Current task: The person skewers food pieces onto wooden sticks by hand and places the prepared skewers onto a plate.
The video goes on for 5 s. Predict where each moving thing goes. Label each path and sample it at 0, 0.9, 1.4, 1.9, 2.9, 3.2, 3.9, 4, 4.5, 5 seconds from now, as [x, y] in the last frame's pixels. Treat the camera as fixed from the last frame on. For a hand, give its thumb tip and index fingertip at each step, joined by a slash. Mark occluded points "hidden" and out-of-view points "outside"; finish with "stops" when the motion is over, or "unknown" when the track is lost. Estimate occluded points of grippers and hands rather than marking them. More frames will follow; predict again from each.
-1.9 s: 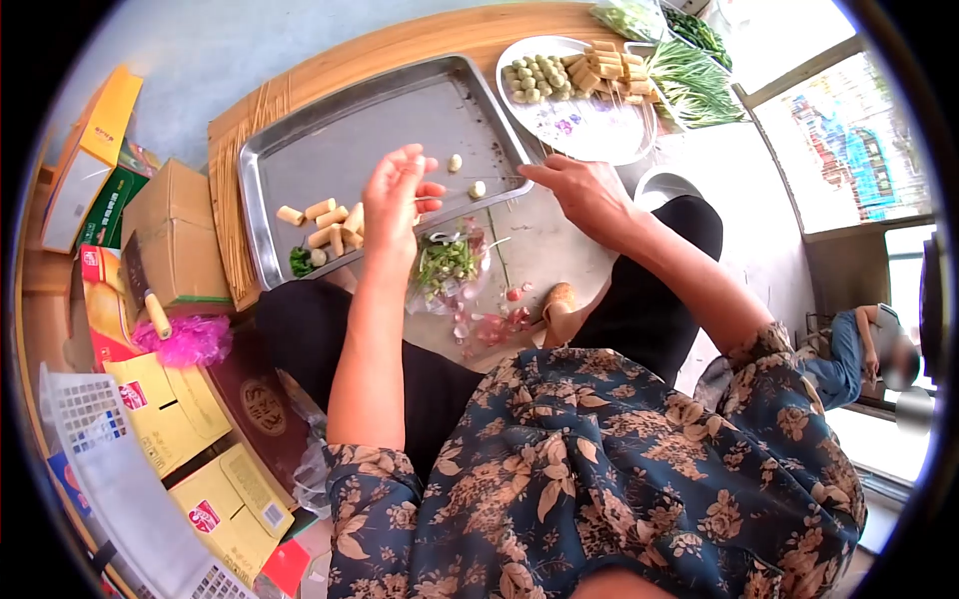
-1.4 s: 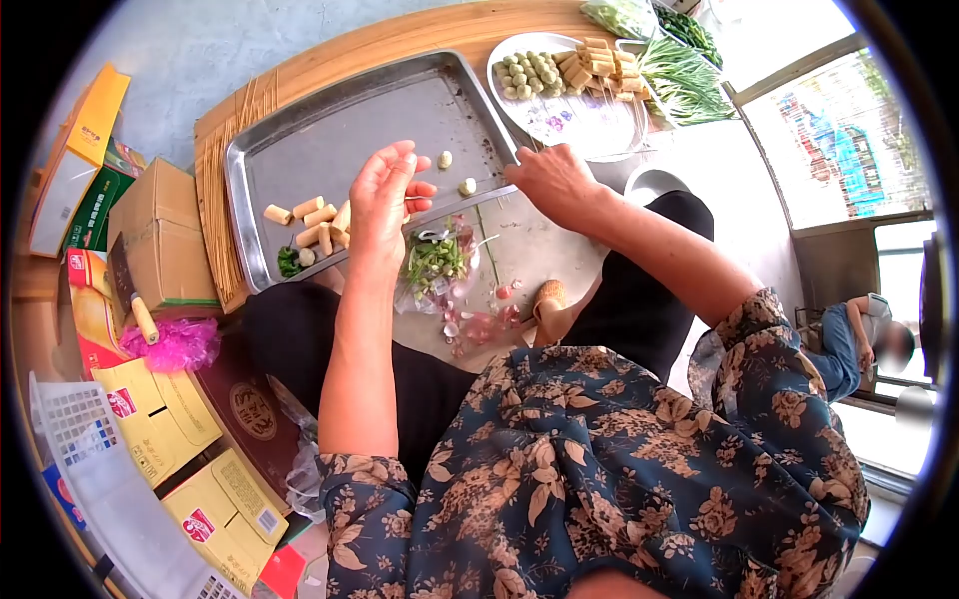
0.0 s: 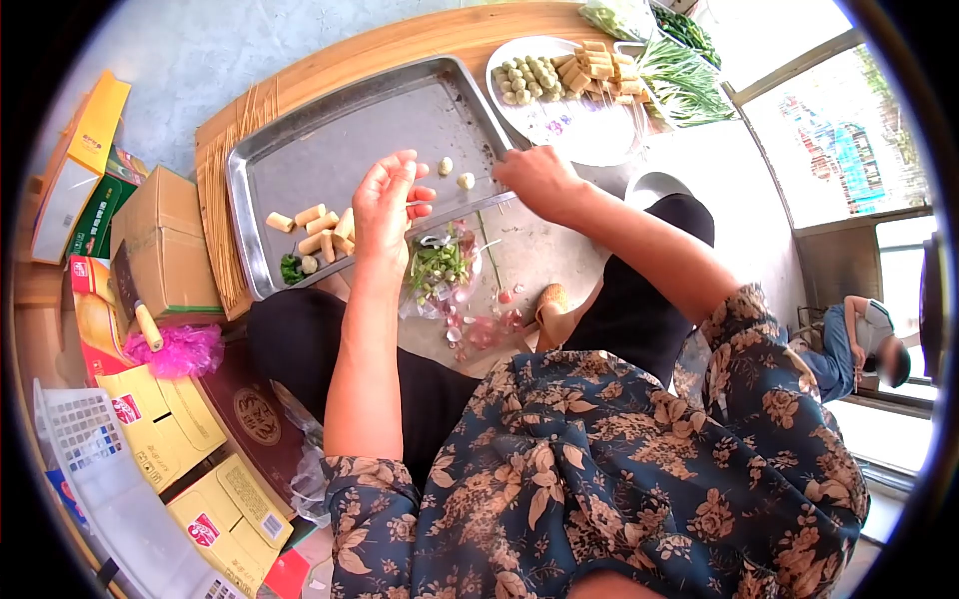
wooden skewer: [485, 178] [471, 209] [476, 210] [498, 209] hidden hidden [460, 160] [465, 164] [497, 193] [487, 206]
pale round meatball: [466, 181] [426, 163] [437, 165] [462, 172] [476, 149] [471, 150] [466, 153] [465, 153] [467, 175] [471, 185]
pale round meatball: [445, 166] [445, 166] [445, 166] [445, 166] [445, 166] [445, 166] [445, 166] [445, 166] [416, 161] [420, 161]
left hand: [410, 164]/[415, 157] [402, 161]/[416, 159] [411, 162]/[425, 161] [438, 167]/[452, 166] [381, 158]/[389, 151] unknown
right hand: [521, 184]/[514, 180] [511, 233]/[490, 224] [505, 237]/[484, 225] [492, 217]/[471, 201] [498, 155]/[494, 156] [494, 153]/[491, 154] [485, 161]/[483, 160] [490, 159]/[486, 158] [505, 196]/[493, 186] [503, 219]/[487, 208]

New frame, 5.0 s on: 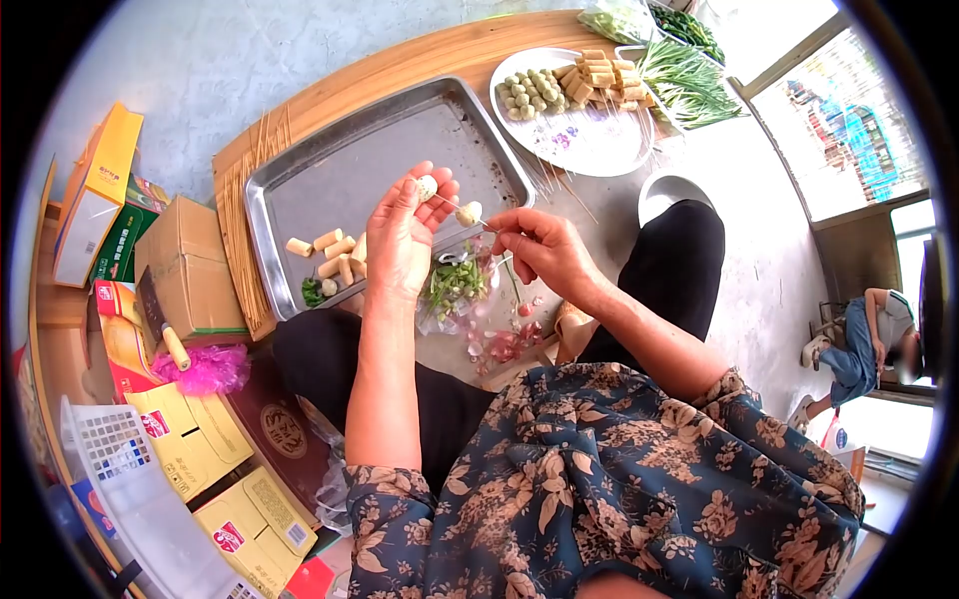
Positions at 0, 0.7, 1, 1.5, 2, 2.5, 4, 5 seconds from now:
wooden skewer: [491, 228] [483, 239] [476, 239] [468, 225] [417, 211] hidden hidden [426, 265]
pale round meatball: [469, 213] [463, 225] [458, 223] [441, 208] [395, 213] hidden [325, 267] [404, 248]
pale round meatball: [426, 187] [413, 188] [414, 188] [421, 191] [374, 212] hidden [314, 275] [382, 238]
pale round meatball: [328, 288] [328, 288] [328, 288] [328, 288] [328, 288] [328, 288] [305, 278] [360, 218]
left hand: [410, 182]/[427, 169] [395, 185]/[411, 172] [396, 186]/[411, 172] [403, 188]/[415, 173] [242, 261]/[263, 232] [205, 326]/[217, 291] [218, 304]/[229, 277] [340, 220]/[353, 204]
right hand: [507, 239]/[492, 230] [499, 252]/[482, 242] [493, 251]/[476, 240] [479, 237]/[464, 228] [440, 218]/[420, 209] [347, 263]/[341, 263] [352, 256]/[345, 251] [441, 274]/[424, 264]

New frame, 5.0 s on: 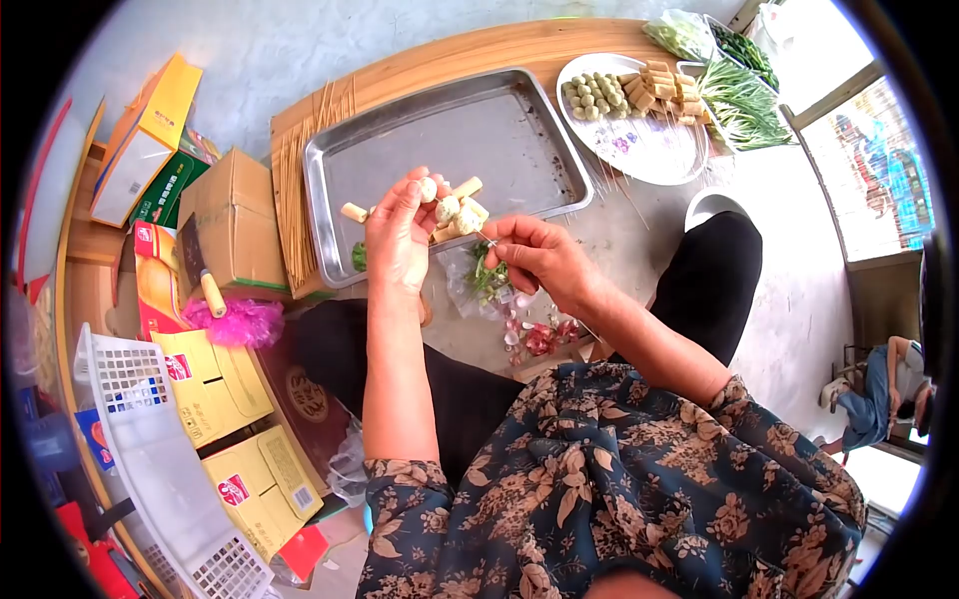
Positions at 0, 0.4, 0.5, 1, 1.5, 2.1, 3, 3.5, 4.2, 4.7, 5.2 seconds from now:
wooden skewer: [489, 240] [490, 242] [492, 242] [498, 237] [495, 234] [479, 245] [480, 237] [482, 235] [484, 237] [483, 241] [544, 194]
pale round meatball: [469, 220] [471, 225] [473, 225] [478, 216] [476, 214] [459, 218] [460, 213] [461, 210] [464, 206] [448, 204] [520, 157]
pale round meatball: [448, 208] [455, 213] [457, 212] [460, 204] [457, 195] [447, 201] [447, 195] [449, 193] [452, 189] [434, 186] [508, 141]
pale round meatball: [426, 189] [419, 185] [421, 184] [438, 184] [441, 180] [436, 183] [437, 179] [437, 177] [438, 172] [414, 175] [488, 130]
left hand: [410, 185]/[423, 173] [405, 179]/[420, 172] [408, 179]/[422, 172] [423, 179]/[444, 170] [421, 174]/[447, 167] [414, 180]/[443, 168] [420, 173]/[445, 164] [421, 170]/[446, 162] [427, 165]/[450, 159] [415, 166]/[427, 159] [400, 165]/[415, 158]
right hand: [502, 250]/[487, 239] [507, 255]/[490, 241] [508, 255]/[492, 241] [509, 247]/[493, 234] [505, 242]/[490, 229] [495, 262]/[481, 268] [491, 256]/[484, 266] [494, 252]/[488, 262] [495, 252]/[487, 262] [502, 255]/[492, 260] [568, 229]/[556, 235]

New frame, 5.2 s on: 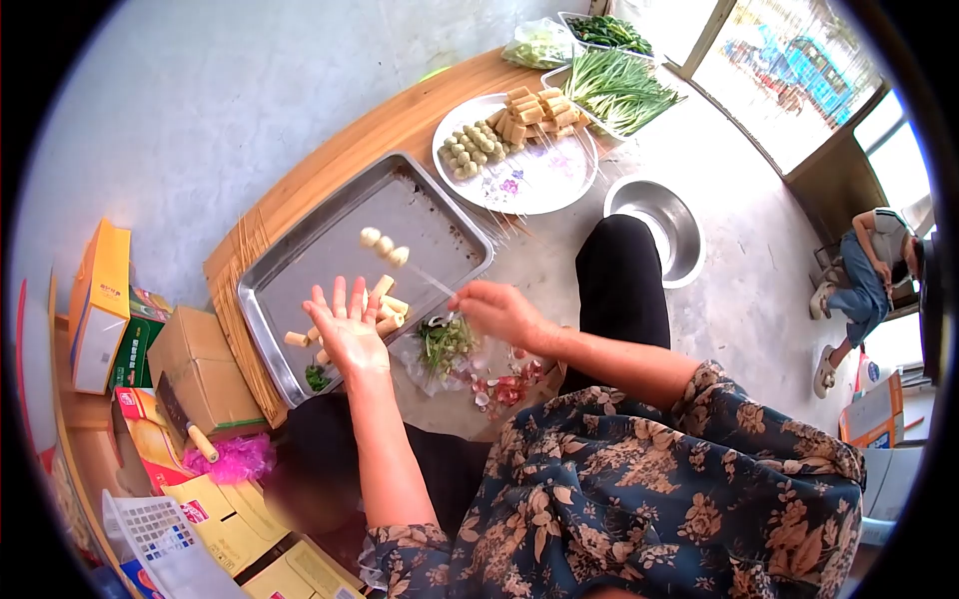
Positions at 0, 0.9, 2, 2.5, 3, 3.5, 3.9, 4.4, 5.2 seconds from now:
wooden skewer: [432, 280] [493, 182] hidden hidden hidden hidden hidden hidden hidden
pale round meatball: [399, 256] [474, 167] hidden hidden hidden hidden hidden hidden hidden
pale round meatball: [384, 246] [465, 160] hidden hidden hidden hidden hidden hidden hidden
pale round meatball: [370, 237] [455, 151] hidden hidden hidden hidden hidden hidden hidden
wooden skewer: hidden hidden [505, 243] [503, 247] [545, 312] [563, 379] [521, 378] [515, 375] [460, 344]
left hand: [302, 304]/[319, 285] [313, 294]/[335, 274] [331, 285]/[357, 269] [334, 284]/[364, 267] [347, 278]/[376, 265] [408, 275]/[417, 274] [403, 278]/[413, 270] [413, 284]/[420, 270] [375, 291]/[383, 272]
right hand: [464, 303]/[456, 312] [492, 179]/[489, 174] [510, 251]/[511, 254] [511, 256]/[510, 259] [555, 324]/[551, 331] [582, 392]/[584, 406] [569, 413]/[577, 422] [529, 381]/[532, 393] [483, 353]/[470, 356]

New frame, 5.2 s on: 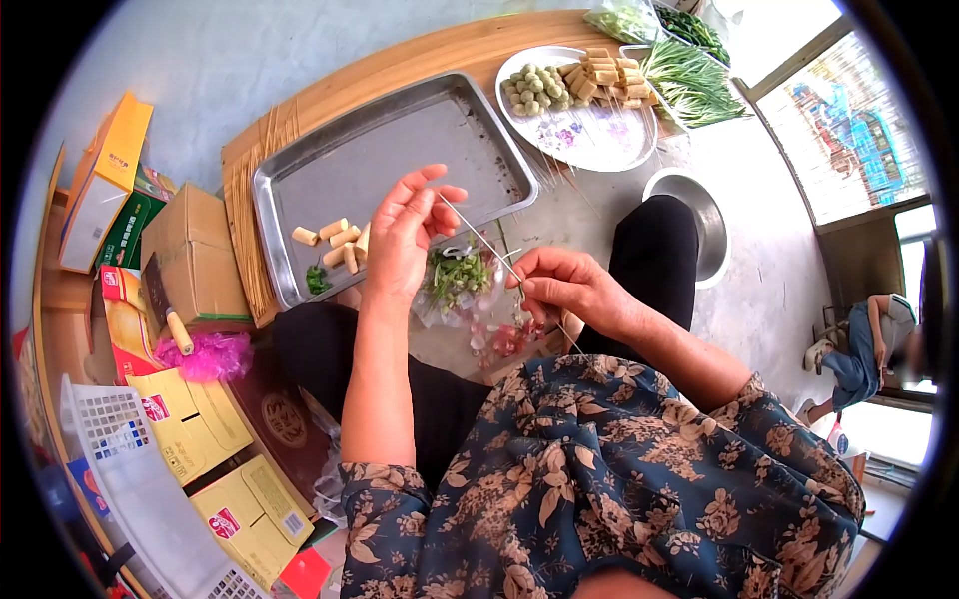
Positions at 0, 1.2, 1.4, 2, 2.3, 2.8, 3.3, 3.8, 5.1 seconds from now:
wooden skewer: [506, 267] [442, 186] [439, 187] [443, 184] [445, 182] [477, 200] [469, 221] [462, 215] [439, 183]
beige sausage piece: hidden hidden hidden hidden hidden [411, 175] [404, 180] [415, 180] [433, 185]
left hand: [424, 188]/[437, 171] [361, 181]/[371, 173] [361, 182]/[370, 172] [360, 181]/[369, 171] [358, 183]/[366, 171] [375, 177]/[385, 178] [390, 179]/[396, 174] [400, 180]/[399, 173] [352, 182]/[355, 170]
right hand: [530, 282]/[514, 282] [474, 201]/[472, 199] [471, 199]/[469, 197] [455, 207]/[453, 203] [478, 197]/[469, 200] [500, 212]/[480, 205] [497, 240]/[476, 229] [489, 235]/[468, 221] [466, 189]/[462, 188]

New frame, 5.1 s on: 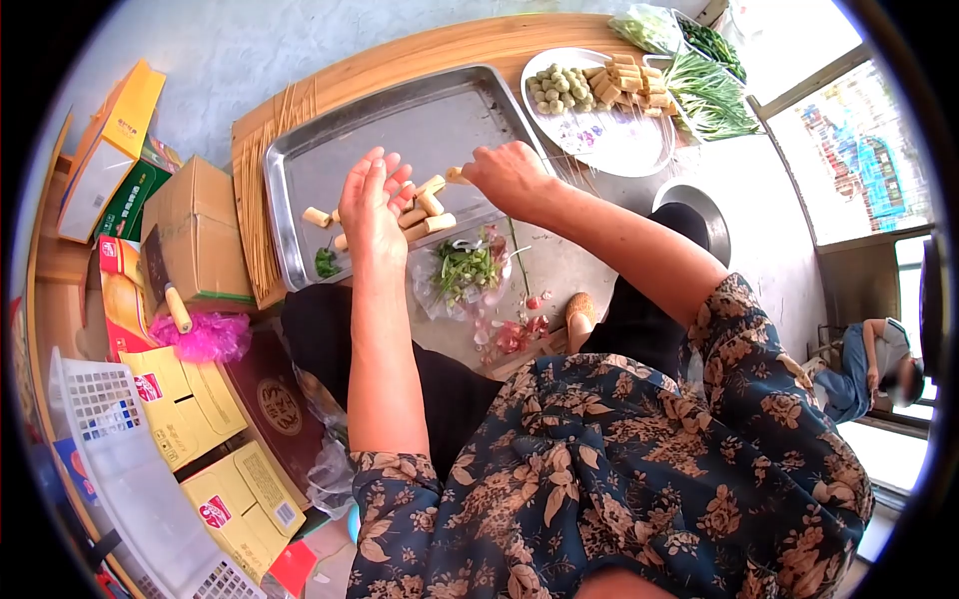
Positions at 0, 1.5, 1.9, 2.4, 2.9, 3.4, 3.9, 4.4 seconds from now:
wooden skewer: [463, 174] [514, 198] [499, 218] [496, 217] [498, 212] [498, 210] [495, 204] [495, 200]
beige sausage piece: [456, 175] [479, 186] [479, 203] [475, 204] [476, 197] [474, 195] [470, 189] [466, 184]
beige sausage piece: [430, 186] [422, 169] [405, 163] [411, 164] [413, 163] [425, 167] [434, 168] [446, 173]
left hand: [378, 163]/[380, 152] [405, 165]/[409, 162] [390, 165]/[395, 160] [396, 166]/[402, 162] [401, 165]/[405, 165] [413, 167]/[416, 167] [423, 166]/[424, 167] [437, 171]/[437, 170]
right hand: [490, 181]/[485, 180] [522, 205]/[502, 190] [515, 228]/[497, 213] [514, 227]/[494, 213] [515, 220]/[499, 207] [511, 216]/[498, 204] [504, 211]/[495, 200] [499, 203]/[490, 192]

